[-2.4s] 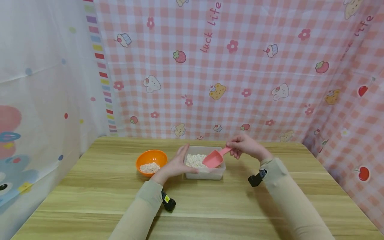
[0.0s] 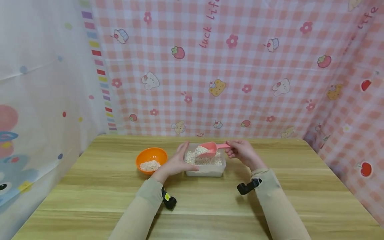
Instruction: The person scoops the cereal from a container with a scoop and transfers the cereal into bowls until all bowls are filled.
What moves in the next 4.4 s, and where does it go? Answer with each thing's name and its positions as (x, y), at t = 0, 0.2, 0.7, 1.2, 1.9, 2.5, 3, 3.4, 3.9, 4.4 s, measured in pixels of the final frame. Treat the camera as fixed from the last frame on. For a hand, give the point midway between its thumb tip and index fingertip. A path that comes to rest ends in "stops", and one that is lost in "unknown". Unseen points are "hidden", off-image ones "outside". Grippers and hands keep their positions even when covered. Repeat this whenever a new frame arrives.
pink plastic scoop: (211, 149) (211, 148) (212, 146) (212, 147) (212, 146) (212, 146) (212, 146) (211, 148) (205, 145) (191, 144)
right hand: (223, 142) (224, 141) (225, 140) (225, 140) (226, 140) (225, 140) (225, 140) (224, 141) (218, 139) (205, 136)

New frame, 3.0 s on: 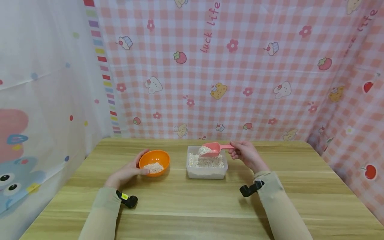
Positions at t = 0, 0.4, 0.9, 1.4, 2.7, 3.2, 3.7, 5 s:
pink plastic scoop: (214, 149) (212, 150) (206, 147) (193, 146) (170, 149) (165, 151) (164, 152) (191, 146)
right hand: (226, 142) (225, 143) (219, 141) (207, 139) (183, 139) (176, 140) (171, 142) (204, 137)

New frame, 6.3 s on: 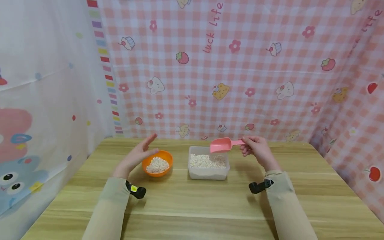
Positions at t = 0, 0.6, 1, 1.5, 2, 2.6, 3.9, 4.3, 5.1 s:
pink plastic scoop: (223, 145) (223, 147) (222, 151) (221, 149) (218, 155) (210, 157) (205, 158) (209, 154) (214, 151)
left hand: (159, 141) (200, 148) (198, 154) (197, 155) unknown
right hand: (238, 138) (237, 140) (235, 142) (232, 137) (229, 143) (220, 147) (215, 148) (222, 146) (228, 145)

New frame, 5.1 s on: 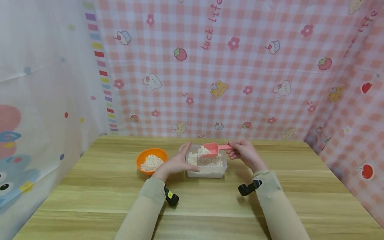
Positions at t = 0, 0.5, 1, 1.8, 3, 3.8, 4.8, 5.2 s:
pink plastic scoop: (212, 149) (213, 148) (214, 147) (213, 147) (214, 148) (211, 146) (180, 145) (170, 150)
left hand: (195, 153) (195, 153) (195, 152) (163, 144) (148, 158) stops
right hand: (225, 143) (227, 142) (228, 141) (227, 141) (227, 142) (223, 140) (194, 137) (183, 140)

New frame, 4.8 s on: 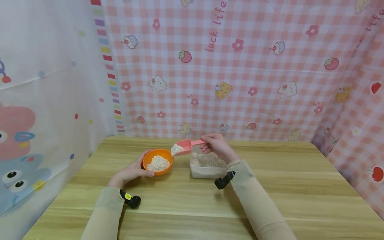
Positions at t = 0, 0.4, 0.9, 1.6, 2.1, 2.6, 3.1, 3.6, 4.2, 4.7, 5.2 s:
pink plastic scoop: (185, 146) (175, 150) (166, 156) (168, 156) (172, 151) (193, 145) (219, 143) (223, 144) (224, 145) (223, 146) (223, 149)
left hand: (155, 159) (155, 159) (155, 159) (154, 159) (154, 159) (155, 159) (155, 159) (154, 158) (175, 135) (201, 152) (200, 153)
right hand: (199, 138) (188, 141) (177, 145) (175, 144) (179, 140) (206, 135) (233, 136) (238, 137) (239, 137) (238, 139) (236, 139)

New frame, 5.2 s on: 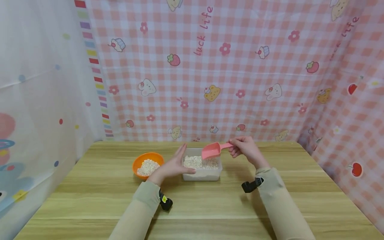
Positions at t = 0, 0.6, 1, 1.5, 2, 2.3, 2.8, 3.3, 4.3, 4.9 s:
pink plastic scoop: (213, 150) (214, 149) (211, 152) (207, 155) (200, 157) (196, 158) (197, 157) (201, 154) (206, 151) (207, 150)
right hand: (226, 141) (223, 137) (219, 140) (216, 145) (208, 146) (203, 148) (206, 148) (214, 146) (219, 143) (220, 143)

